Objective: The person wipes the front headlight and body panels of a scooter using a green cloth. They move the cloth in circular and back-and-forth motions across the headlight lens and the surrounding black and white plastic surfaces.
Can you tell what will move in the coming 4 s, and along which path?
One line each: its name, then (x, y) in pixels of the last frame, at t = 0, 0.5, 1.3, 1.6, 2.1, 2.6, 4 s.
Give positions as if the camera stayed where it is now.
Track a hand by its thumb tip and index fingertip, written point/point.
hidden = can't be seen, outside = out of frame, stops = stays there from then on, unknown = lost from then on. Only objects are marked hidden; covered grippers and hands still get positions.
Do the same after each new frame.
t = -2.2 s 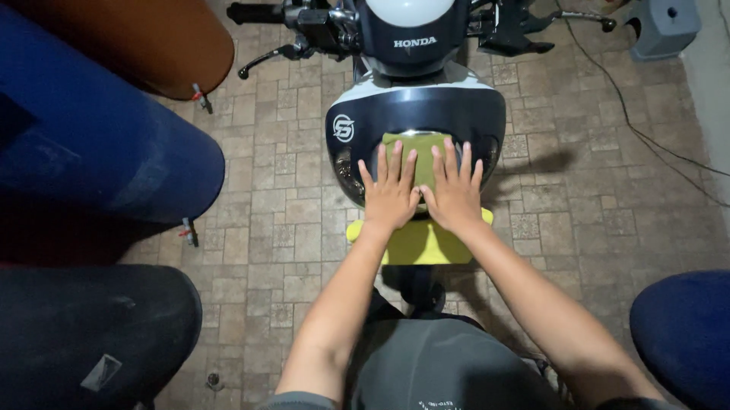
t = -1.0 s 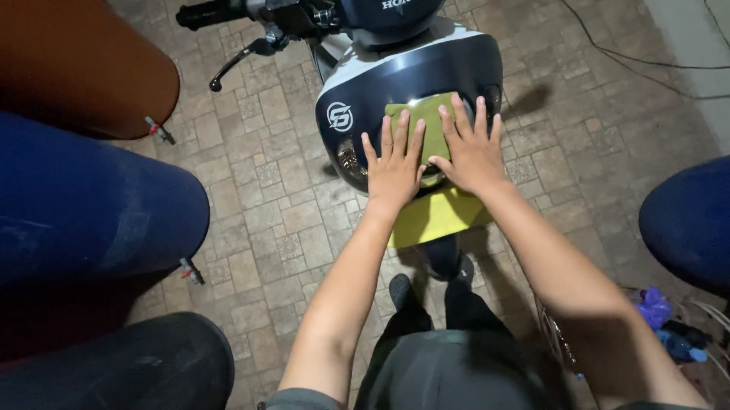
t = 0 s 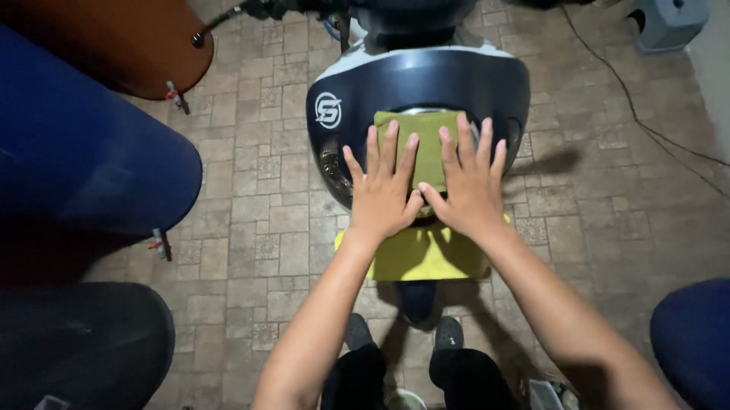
olive green cloth: (422, 151) (435, 158) (431, 187) (439, 189) (435, 195) (432, 188) (430, 181)
left hand: (418, 194)/(416, 136) (428, 188)/(426, 144) (424, 210)/(421, 176) (431, 199)/(421, 168) (425, 202)/(418, 175) (424, 198)/(415, 170) (430, 191)/(426, 161)
right hand: (422, 188)/(443, 127) (433, 177)/(464, 135) (430, 203)/(455, 167) (437, 204)/(457, 173) unknown

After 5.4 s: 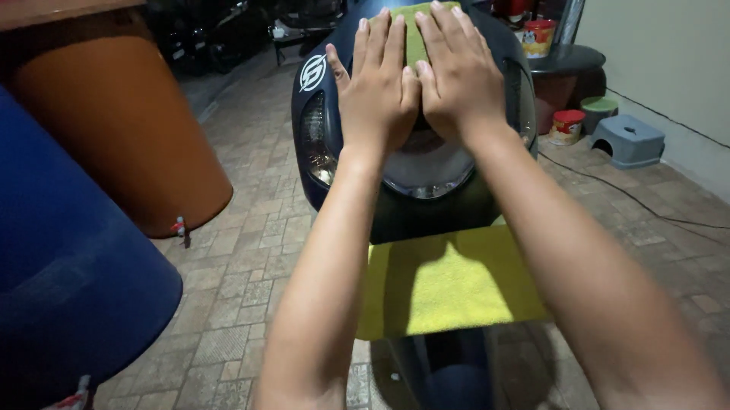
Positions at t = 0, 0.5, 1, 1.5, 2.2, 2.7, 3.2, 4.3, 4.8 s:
olive green cloth: (415, 55) (411, 96) (415, 77) (418, 87) (428, 127) (421, 63) (434, 113) (456, 131) (446, 72)
left hand: (409, 72)/(399, 20) (410, 126)/(401, 61) (411, 99)/(402, 44) (415, 105)/(408, 46) (424, 149)/(418, 94) (414, 80)/(407, 22) (436, 136)/(424, 75) (421, 93)/(409, 43) (426, 93)/(415, 43)
right hand: (421, 67)/(419, 16) (416, 121)/(420, 60) (423, 95)/(427, 40) (423, 103)/(430, 42) (430, 142)/(436, 90) (430, 75)/(430, 20) (442, 129)/(448, 75) (452, 148)/(471, 101) (447, 72)/(458, 26)

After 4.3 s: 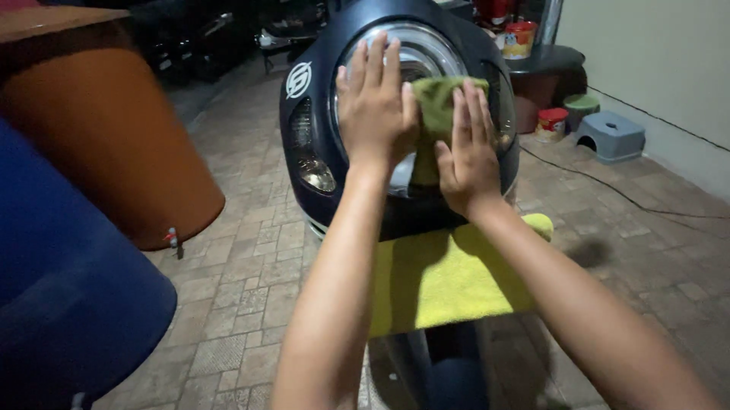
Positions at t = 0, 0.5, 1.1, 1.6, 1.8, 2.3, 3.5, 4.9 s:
olive green cloth: (445, 125) (433, 68) (434, 103) (439, 116) (437, 119) (434, 78) (443, 126) (432, 76)
right hand: (441, 142)/(458, 95) (433, 68)/(442, 23) (435, 111)/(444, 55) (436, 131)/(450, 78) (435, 130)/(450, 75) (432, 85)/(435, 33) (439, 143)/(451, 87) (430, 85)/(435, 33)

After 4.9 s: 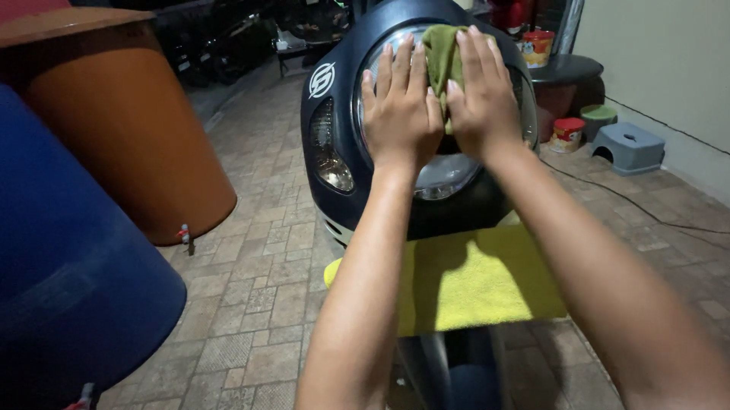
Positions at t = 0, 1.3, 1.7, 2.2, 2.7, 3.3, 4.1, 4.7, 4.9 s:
olive green cloth: (456, 77) (455, 108) (456, 85) (457, 93) (463, 122) (458, 104) (455, 95) (455, 79) (460, 102)
right hand: (454, 86)/(462, 35) (457, 116)/(462, 57) (453, 92)/(460, 40) (458, 98)/(467, 45) (458, 136)/(474, 80) (454, 116)/(467, 58) (451, 103)/(461, 47) (454, 86)/(456, 34) (456, 112)/(467, 56)

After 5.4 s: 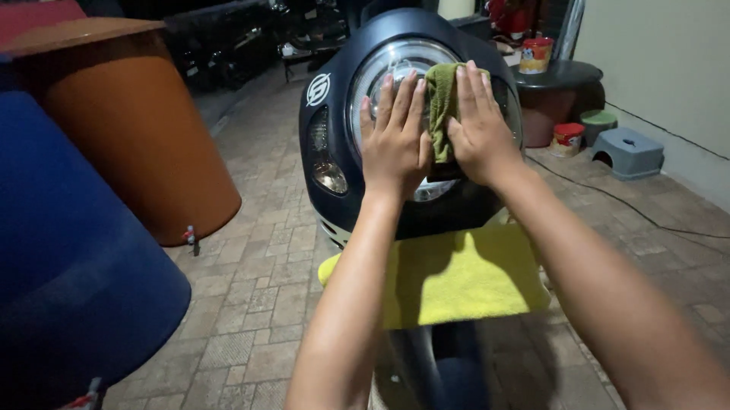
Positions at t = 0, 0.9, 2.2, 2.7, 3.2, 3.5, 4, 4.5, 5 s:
olive green cloth: (455, 112) (453, 139) (446, 127) (432, 158) (409, 85) (421, 133) (409, 79) (417, 128) (412, 90)
left hand: (431, 132)/(422, 82) (430, 140)/(420, 88) (421, 140)/(416, 90) (385, 131)/(379, 82) (377, 111)/(363, 73) stops
right hand: (453, 122)/(460, 70) (443, 166)/(460, 109) (434, 142)/(454, 88) (415, 179)/(430, 121) (390, 87)/(403, 41) (401, 151)/(400, 104) (393, 79)/(395, 40) (397, 146)/(395, 96) (393, 97)/(389, 54)

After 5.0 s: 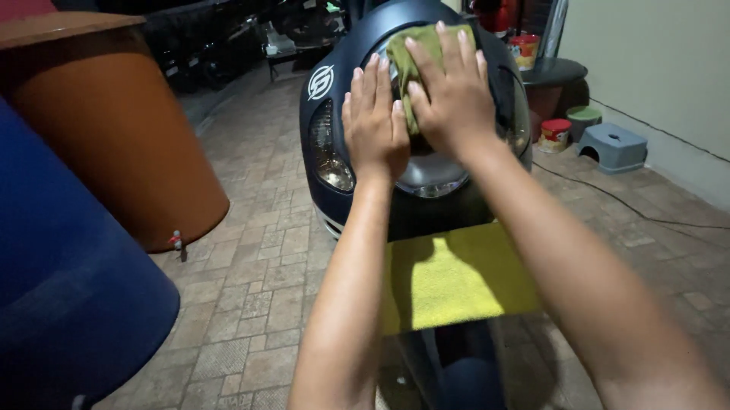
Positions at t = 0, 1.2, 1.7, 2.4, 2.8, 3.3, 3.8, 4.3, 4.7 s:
olive green cloth: (433, 77) (438, 111) (444, 99) (437, 106) (428, 102) (417, 83) (404, 128) (397, 106) (394, 145)
left hand: (399, 104)/(383, 60) (394, 108)/(382, 65) (461, 115)/(451, 62) (436, 128)/(417, 76) (423, 123)/(406, 69) (410, 99)/(393, 51) (420, 146)/(400, 99) (432, 120)/(406, 66) (431, 165)/(399, 120)
right hand: (414, 85)/(410, 40) (413, 126)/(417, 72) (456, 117)/(458, 65) (433, 129)/(443, 78) (424, 125)/(431, 70) (415, 106)/(421, 50) (422, 148)/(412, 101) (442, 126)/(446, 76) (443, 133)/(436, 89)

